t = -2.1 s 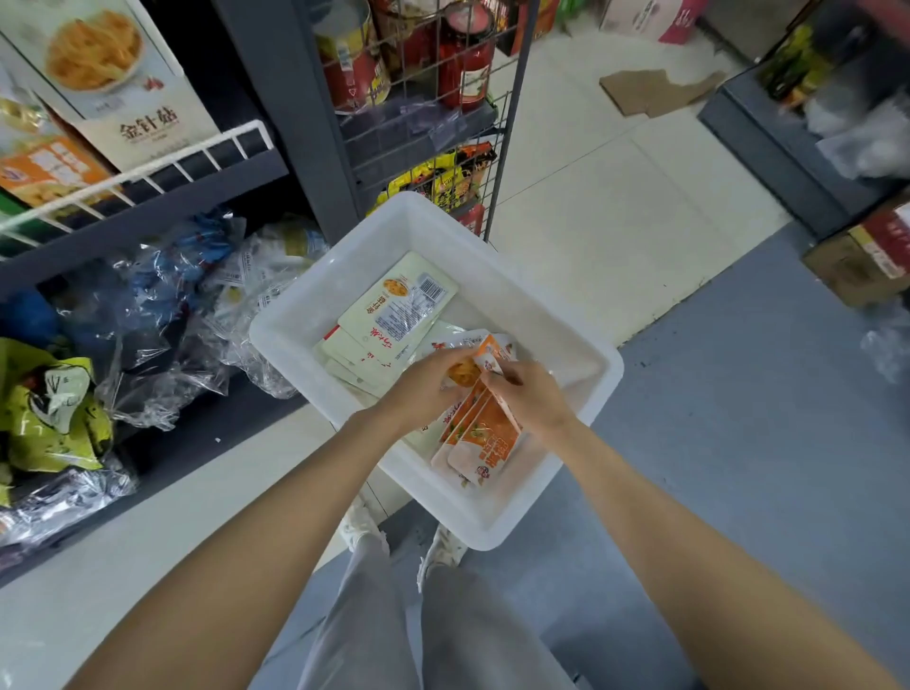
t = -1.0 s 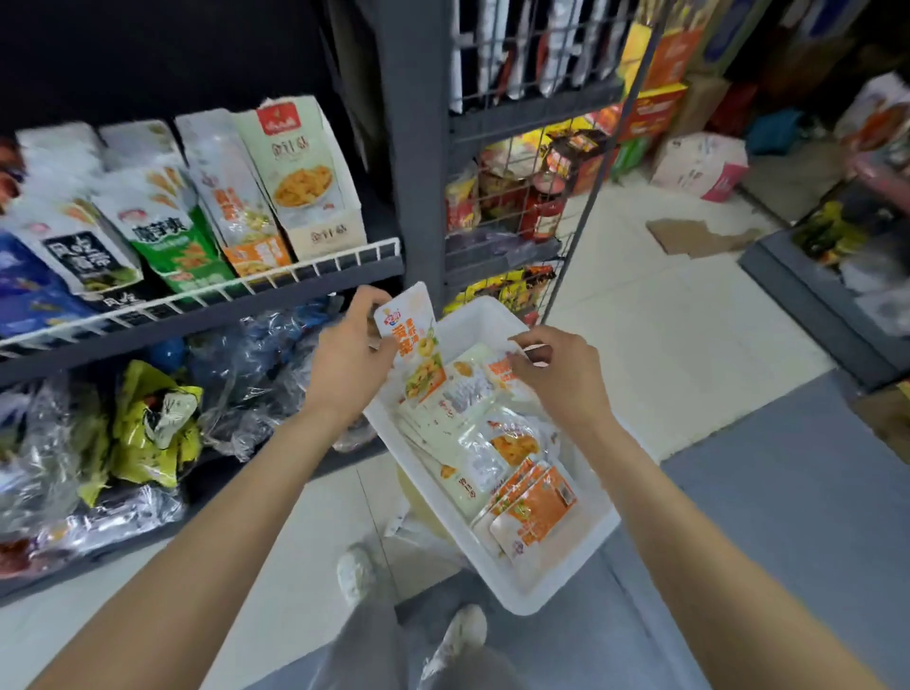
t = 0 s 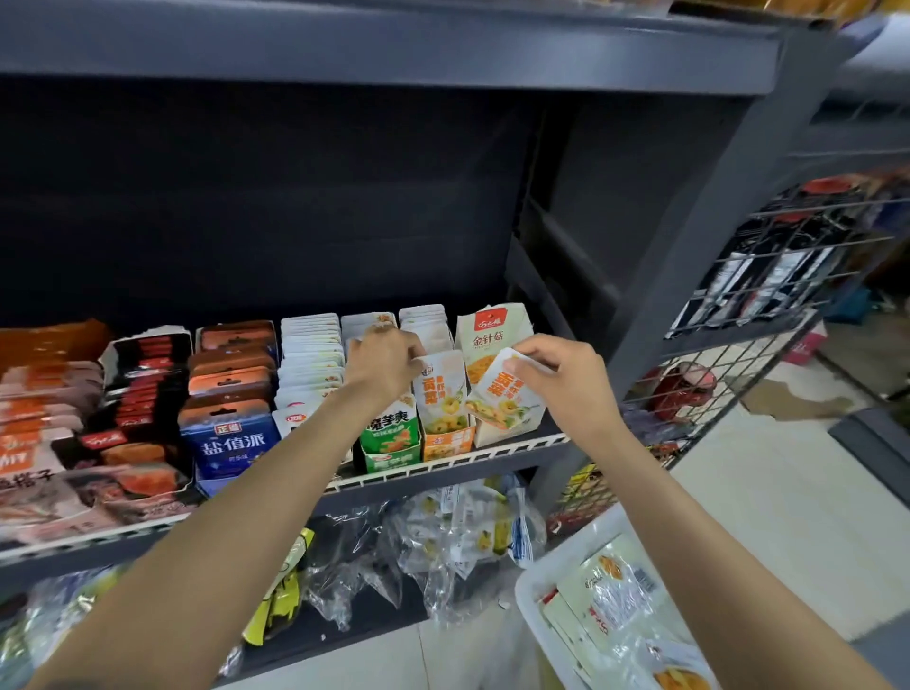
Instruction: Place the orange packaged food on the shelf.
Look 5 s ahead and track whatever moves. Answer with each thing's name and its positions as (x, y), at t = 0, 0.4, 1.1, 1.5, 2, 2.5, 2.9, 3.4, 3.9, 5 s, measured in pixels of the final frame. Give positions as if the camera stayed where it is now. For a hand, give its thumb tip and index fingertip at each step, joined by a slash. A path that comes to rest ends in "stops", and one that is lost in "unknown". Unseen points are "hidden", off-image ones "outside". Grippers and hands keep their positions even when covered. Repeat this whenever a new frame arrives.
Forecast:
orange and white snack packet: (502, 391) (451, 378) (448, 390) (449, 400) (445, 399) (445, 399) (445, 399) (445, 399) (445, 399) hidden
orange and white snack packet: hidden hidden hidden hidden hidden hidden outside outside (640, 650) (451, 371)
orange and white snack packet: hidden hidden hidden hidden hidden hidden hidden outside outside (549, 424)
left hand: (420, 357)/(422, 355) (428, 361)/(438, 348) (421, 345)/(422, 340) (437, 354)/(440, 342) (622, 526)/(627, 510) outside/(648, 638) outside/(656, 663) (653, 669)/(653, 663) (642, 667)/(626, 622) (427, 361)/(419, 370)
right hand: (509, 360)/(506, 365) (446, 339)/(446, 339) (464, 363)/(460, 354) (471, 375)/(475, 358) (661, 575)/(647, 552) outside outside/(688, 672) outside outside/(709, 673) (555, 405)/(562, 406)

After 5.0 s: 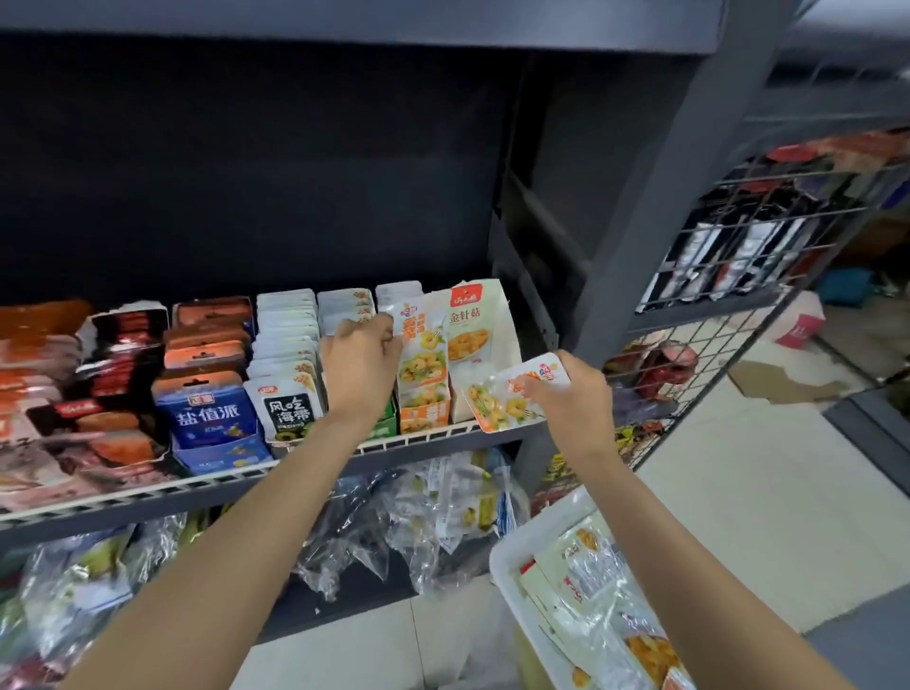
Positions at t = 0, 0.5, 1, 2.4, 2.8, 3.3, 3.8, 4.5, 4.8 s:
orange and white snack packet: (421, 344) (416, 367) hidden hidden hidden hidden hidden hidden hidden
orange and white snack packet: (515, 394) (478, 354) (421, 372) (407, 360) (407, 360) (407, 360) hidden hidden hidden
orange and white snack packet: hidden hidden hidden outside (677, 684) (664, 610) (435, 347) (419, 365) (416, 371)
orange and white snack packet: hidden hidden hidden hidden hidden (699, 673) (566, 403) (469, 283) (434, 291)
left hand: (397, 334)/(389, 343) (406, 322)/(408, 319) (394, 333)/(393, 329) (618, 573)/(623, 543) (598, 666)/(591, 612) (668, 609)/(660, 570) (474, 383)/(460, 350) (413, 351)/(408, 315) (398, 357)/(414, 330)
right hand: (520, 376)/(527, 377) (486, 340)/(487, 348) (420, 340)/(423, 343) (660, 631)/(666, 610) outside/(678, 660) (709, 642)/(680, 602) (591, 407)/(588, 402) (496, 285)/(491, 292) (459, 284)/(465, 297)

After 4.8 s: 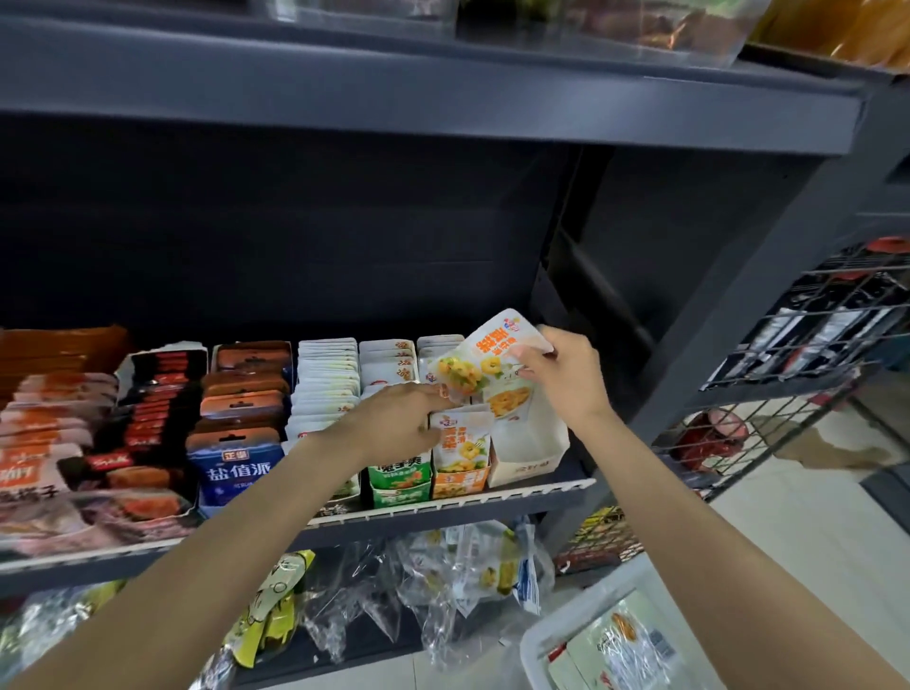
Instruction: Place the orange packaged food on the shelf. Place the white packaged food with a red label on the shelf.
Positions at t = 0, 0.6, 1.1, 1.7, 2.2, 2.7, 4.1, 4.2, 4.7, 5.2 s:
orange and white snack packet: (488, 356) (446, 376) hidden hidden hidden hidden hidden hidden hidden hidden
white packet with red label: hidden hidden hidden hidden (595, 657) (591, 670) (679, 674) (673, 646) (551, 395) (520, 375)
white packet with red label: hidden hidden hidden outside outside outside outside outside (667, 491) (602, 413)
left hand: (445, 423)/(460, 392) (433, 411)/(449, 389) (497, 425)/(501, 393) outside/(622, 661) outside/(613, 670) outside (656, 648)/(648, 648) (649, 613)/(641, 608) (528, 370)/(526, 363) (513, 349)/(526, 347)
right hand: (514, 350)/(520, 365) (482, 368)/(458, 365) (544, 428)/(528, 419) outside outside outside outside outside (717, 467)/(714, 469) (639, 374)/(623, 375)

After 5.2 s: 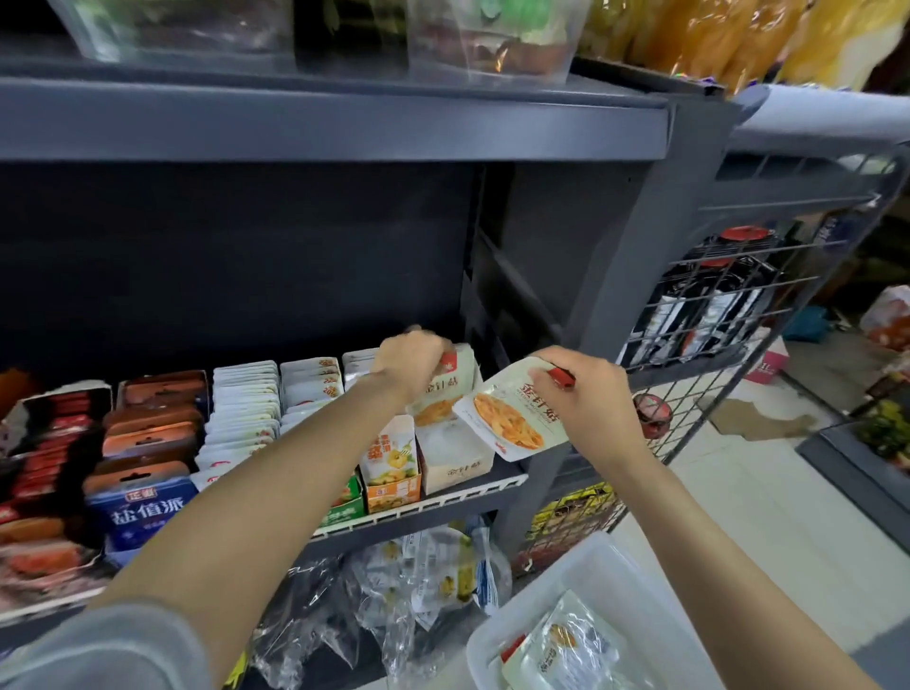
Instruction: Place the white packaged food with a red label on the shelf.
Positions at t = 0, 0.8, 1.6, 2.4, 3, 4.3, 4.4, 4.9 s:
white packet with red label: (444, 381) (409, 377) hidden hidden hidden hidden hidden hidden
white packet with red label: (515, 410) (454, 394) (446, 400) (430, 394) (430, 394) hidden hidden hidden
white packet with red label: hidden hidden hidden (540, 646) (551, 666) (447, 397) (438, 365) (444, 354)
white packet with red label: hidden hidden hidden hidden outside (527, 434) (512, 412) (500, 392)
left hand: (433, 357)/(447, 354) (410, 352)/(424, 350) (422, 358)/(429, 345) outside/(566, 643) outside/(577, 684) (408, 372)/(408, 359) (401, 339)/(404, 327) (440, 311)/(455, 302)
right hand: (537, 369)/(523, 372) (426, 353)/(422, 360) (453, 370)/(444, 356) outside outside (586, 419)/(583, 425) (569, 395)/(562, 400) (536, 365)/(525, 369)

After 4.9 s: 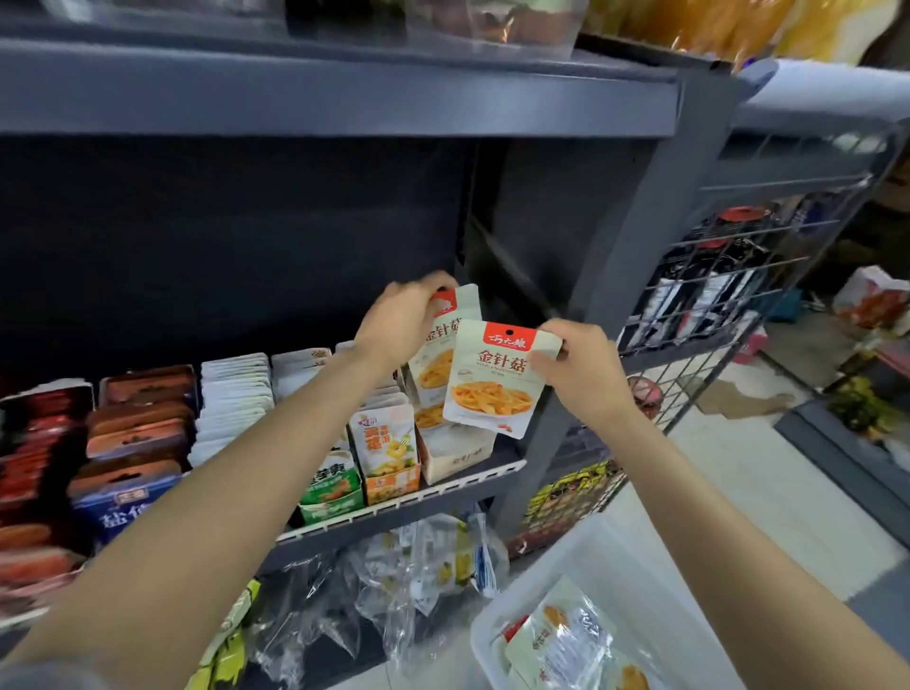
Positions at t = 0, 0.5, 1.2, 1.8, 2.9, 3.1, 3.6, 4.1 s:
white packet with red label: (441, 341) (424, 372) hidden hidden hidden hidden hidden hidden
white packet with red label: (498, 378) (479, 371) (449, 401) (428, 388) stops
white packet with red label: hidden hidden hidden hidden (543, 644) (580, 631) (556, 615) (570, 542)
white packet with red label: hidden hidden hidden hidden (622, 668) (608, 657) (607, 658) (615, 553)
left hand: (437, 298)/(451, 288) (429, 344)/(439, 322) (411, 360)/(417, 345) (503, 432)/(514, 416) (566, 681)/(569, 677) (566, 634)/(563, 612) (541, 588)/(540, 568) (549, 506)/(546, 487)
right hand: (537, 350)/(527, 355) (513, 339)/(506, 344) (467, 358)/(453, 356) (538, 433)/(523, 423) outside/(653, 683) outside/(640, 651) (624, 686)/(640, 644) (689, 563)/(667, 542)

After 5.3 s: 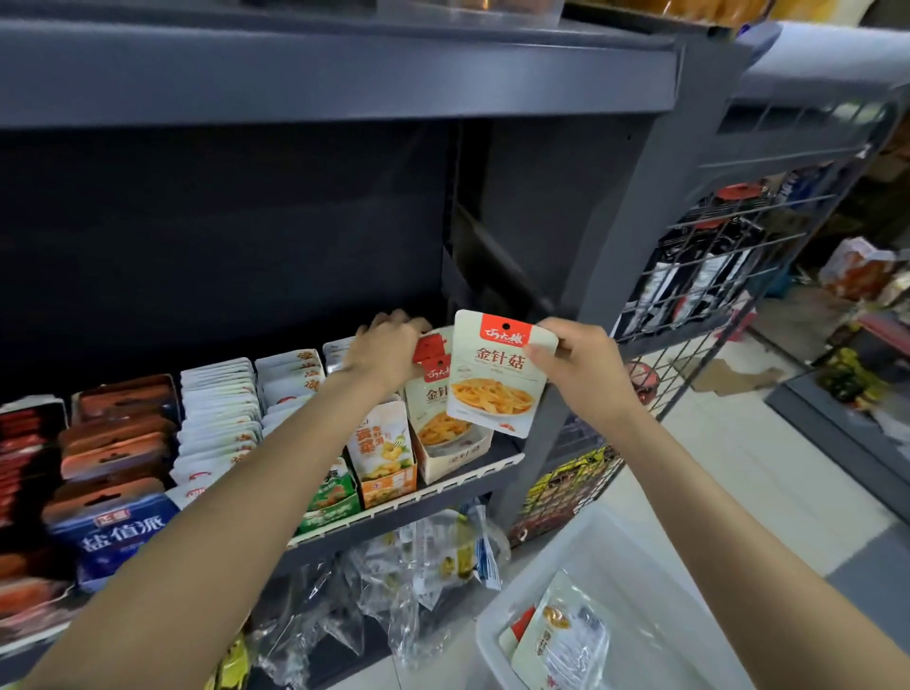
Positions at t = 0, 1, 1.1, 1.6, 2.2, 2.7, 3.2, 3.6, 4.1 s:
white packet with red label: (498, 374) (448, 401) (445, 404) (445, 404) (445, 404) (445, 404) (445, 404) (445, 404) hidden
white packet with red label: (520, 629) (520, 629) (520, 629) (526, 627) (533, 625) (538, 640) (588, 645) (563, 569) (451, 390)
white packet with red label: outside outside outside outside outside (637, 686) (660, 686) (657, 648) (577, 446)
white packet with red label: (562, 637) (562, 637) (562, 637) (562, 637) (600, 645) (617, 653) stops
left hand: (425, 361)/(428, 320) (436, 366)/(443, 354) (472, 407)/(482, 392) (585, 659)/(584, 641) outside/(565, 626) (594, 687)/(590, 685) (597, 635)/(589, 625) (549, 566)/(551, 591) (434, 380)/(437, 373)
right hand: (530, 343)/(522, 352) (471, 375)/(460, 361) (498, 415)/(485, 403) outside/(618, 680) outside/(675, 681) outside/(672, 682) outside (707, 636)/(674, 590) (589, 434)/(583, 430)

